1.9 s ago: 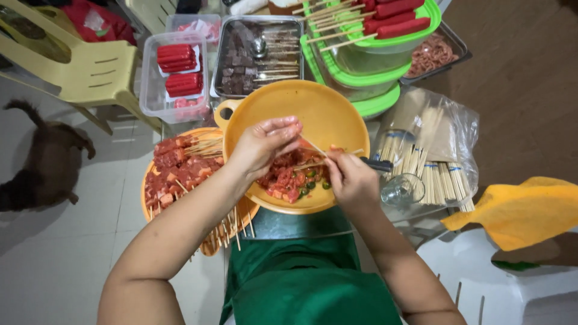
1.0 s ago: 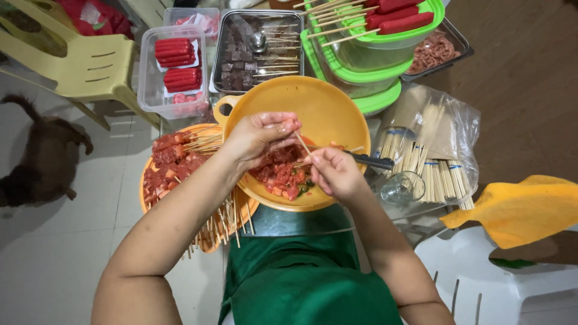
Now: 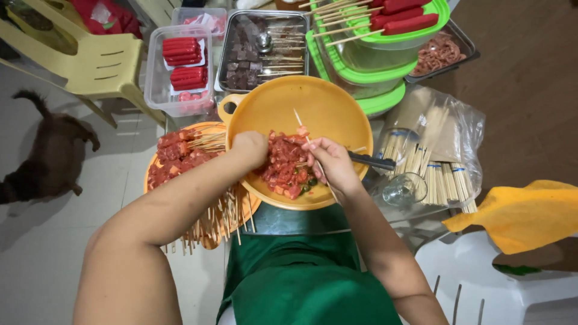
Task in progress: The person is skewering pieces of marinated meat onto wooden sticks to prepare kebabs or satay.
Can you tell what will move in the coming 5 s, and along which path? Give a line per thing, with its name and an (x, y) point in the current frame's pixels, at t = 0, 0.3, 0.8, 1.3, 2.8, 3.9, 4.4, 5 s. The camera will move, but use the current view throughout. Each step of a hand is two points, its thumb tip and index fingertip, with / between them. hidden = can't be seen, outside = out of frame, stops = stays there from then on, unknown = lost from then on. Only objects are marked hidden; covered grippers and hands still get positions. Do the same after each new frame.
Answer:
wooden skewer: (316, 157) (315, 160) (310, 155) (302, 154) (309, 151) (303, 149) (302, 148) (306, 152)
small pale cube of fat: (303, 132) (306, 141) (298, 139) (291, 142) (293, 132) (291, 135) (294, 136) (295, 144)
long slice of marinated meat: hidden (272, 132) (273, 121) (270, 105) (275, 110) (278, 118) (279, 118) (280, 123)
left hand: (264, 146)/(258, 143) (272, 133)/(272, 135) (277, 126)/(275, 106) (276, 113)/(265, 93) (273, 105)/(275, 101) (281, 117)/(277, 106) (299, 135)/(292, 116) (281, 114)/(276, 109)
right hand: (312, 145)/(305, 147) (310, 148)/(304, 150) (308, 152)/(302, 153) (302, 155)/(296, 154) (302, 150)/(299, 147) (299, 152)/(294, 147) (299, 149)/(292, 150) (301, 155)/(296, 153)

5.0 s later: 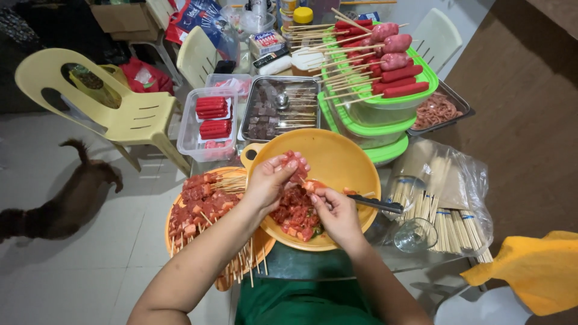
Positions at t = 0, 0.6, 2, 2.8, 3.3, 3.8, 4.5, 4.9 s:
left hand: (297, 160)/(294, 157) (285, 152)/(285, 147) (293, 159)/(292, 151) (296, 162)/(298, 154) (292, 153)/(296, 148) (297, 159)/(297, 150) (304, 168)/(301, 158) (305, 171)/(300, 164)

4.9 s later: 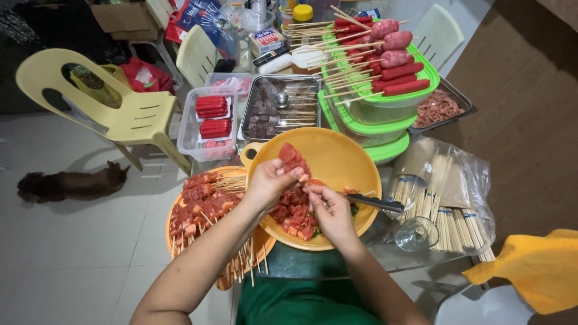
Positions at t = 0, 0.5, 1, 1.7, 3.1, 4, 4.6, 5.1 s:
wooden skewer: (312, 189) (314, 193) (314, 194) (316, 193) (317, 192) (342, 191) (342, 191) (329, 200)
small pale cube of fat: (303, 178) (306, 185) (305, 186) (306, 185) (308, 183) (339, 182) (337, 181) (321, 193)
long slice of marinated meat: (293, 160) (295, 169) (294, 169) (298, 172) (301, 170) (331, 166) (330, 166) (311, 181)
left hand: (305, 170)/(300, 163) (286, 146)/(291, 139) (281, 145)/(285, 140) (297, 161)/(295, 150) (296, 158)/(295, 152) (292, 171)/(289, 171) (290, 166)/(294, 166) (289, 161)/(295, 157)
right hand: (313, 194)/(305, 189) (312, 196)/(307, 191) (312, 196)/(306, 189) (313, 195)/(306, 191) (314, 194)/(308, 189) (345, 194)/(339, 190) (343, 193)/(338, 190) (329, 203)/(324, 198)

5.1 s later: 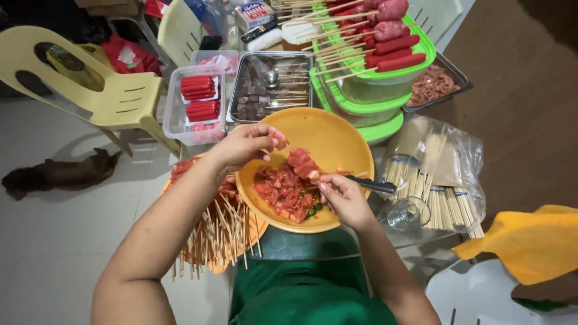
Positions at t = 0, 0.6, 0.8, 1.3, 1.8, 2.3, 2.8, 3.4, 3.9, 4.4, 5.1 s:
small pale cube of fat: (313, 175) (311, 178) (312, 179) (313, 181) (309, 176) (310, 177) (316, 165) (309, 174) (307, 173) (317, 171) (325, 169)
long slice of marinated meat: (303, 162) (299, 166) (300, 168) (300, 171) (297, 164) (299, 167) (306, 152) (299, 161) (297, 160) (306, 160) (316, 156)
small scrap of marinated meat: (280, 142) (274, 142) (275, 144) (275, 152) (279, 145) (280, 151) (294, 132) (282, 142) (282, 140) (271, 132) hidden
left hand: (279, 143)/(285, 138) (279, 147)/(282, 140) (280, 148)/(283, 141) (283, 159)/(285, 152) (280, 140)/(282, 137) (286, 153)/(288, 143) (273, 130)/(279, 138) (284, 133)/(282, 131) (285, 135)/(283, 132) (269, 127)/(268, 121) (295, 169)/(291, 171)
right hand: (321, 185)/(316, 180) (318, 187)/(313, 183) (319, 188)/(315, 183) (319, 189)/(313, 184) (316, 184)/(311, 178) (316, 185)/(311, 181) (323, 176)/(316, 175) (314, 183)/(309, 179) (313, 182)/(307, 176) (325, 180)/(319, 179) (333, 178)/(329, 178)

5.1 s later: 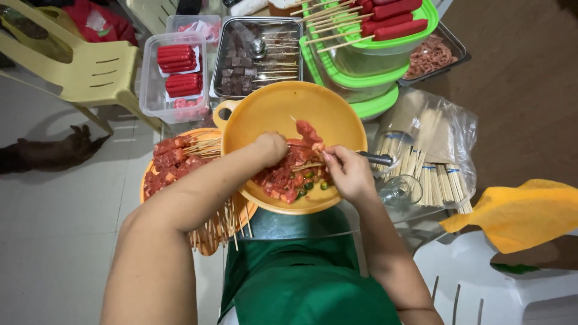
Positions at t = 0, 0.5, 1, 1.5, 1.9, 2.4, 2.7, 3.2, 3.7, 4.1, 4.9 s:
wooden skewer: (324, 154) (318, 159) (324, 161) (324, 160) (324, 160) (326, 160) (323, 159) (320, 165) (320, 167) (319, 169) (321, 164)
small pale cube of fat: (318, 147) (311, 152) (318, 155) (318, 154) (319, 154) (320, 153) (318, 154) (313, 160) (312, 162) (311, 165) (315, 159)
long slice of marinated meat: (308, 133) (301, 139) (308, 141) (307, 140) (308, 140) (310, 140) (307, 141) (300, 149) (299, 152) (298, 154) (303, 148)
small chunk of marinated meat: hidden hidden hidden hidden hidden (280, 155) (273, 128) (276, 129) (278, 137) (280, 144) (287, 135)
left hand: (287, 146)/(281, 148) (269, 175)/(262, 170) (266, 151)/(272, 147) (282, 177)/(275, 165) (275, 176)/(275, 169) (281, 160)/(282, 154) (267, 118)/(277, 119) (277, 127)/(279, 117) (280, 138)/(284, 127) (281, 146)/(287, 136) (284, 126)/(288, 122)
right hand: (327, 157)/(323, 156) (321, 160)/(315, 158) (327, 161)/(321, 157) (326, 161)/(320, 157) (326, 161)/(321, 158) (329, 161)/(323, 158) (327, 163)/(320, 161) (321, 169)/(315, 169) (320, 169)/(315, 169) (319, 171)/(313, 170) (323, 167)/(317, 164)

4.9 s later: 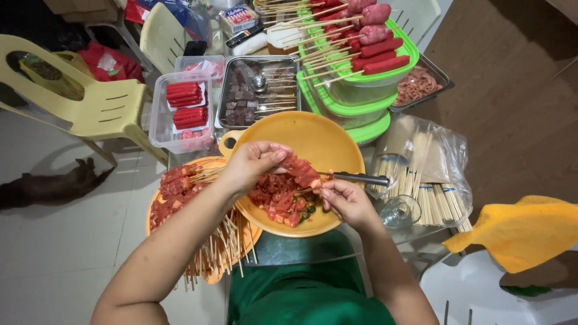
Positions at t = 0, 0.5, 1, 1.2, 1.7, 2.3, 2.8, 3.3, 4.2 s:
wooden skewer: (322, 188) (317, 186) (316, 183) (317, 181) (316, 181) (314, 184) (316, 187) (315, 186) (336, 180)
small pale cube of fat: (315, 183) (311, 179) (310, 177) (311, 174) (311, 175) (310, 178) (311, 182) (309, 181) (333, 172)
long slice of marinated meat: (303, 173) (301, 169) (301, 166) (303, 164) (302, 160) (301, 166) (300, 170) (301, 170) (325, 157)
small chunk of marinated meat: (288, 162) (288, 156) (288, 150) (289, 148) (290, 145) (291, 147) (290, 154) (291, 154) (318, 140)
left hand: (285, 153)/(289, 149) (284, 150)/(286, 146) (296, 153)/(298, 143) (298, 156)/(297, 140) (310, 170)/(304, 158) (293, 144)/(294, 134) (286, 141)/(290, 138) (291, 146)/(294, 144) (297, 195)/(297, 197)
right hand: (323, 191)/(318, 187) (318, 187)/(311, 185) (318, 183)/(310, 182) (318, 183)/(310, 181) (314, 184)/(311, 185) (314, 184)/(308, 185) (317, 188)/(311, 187) (314, 186)/(308, 183) (337, 178)/(332, 179)

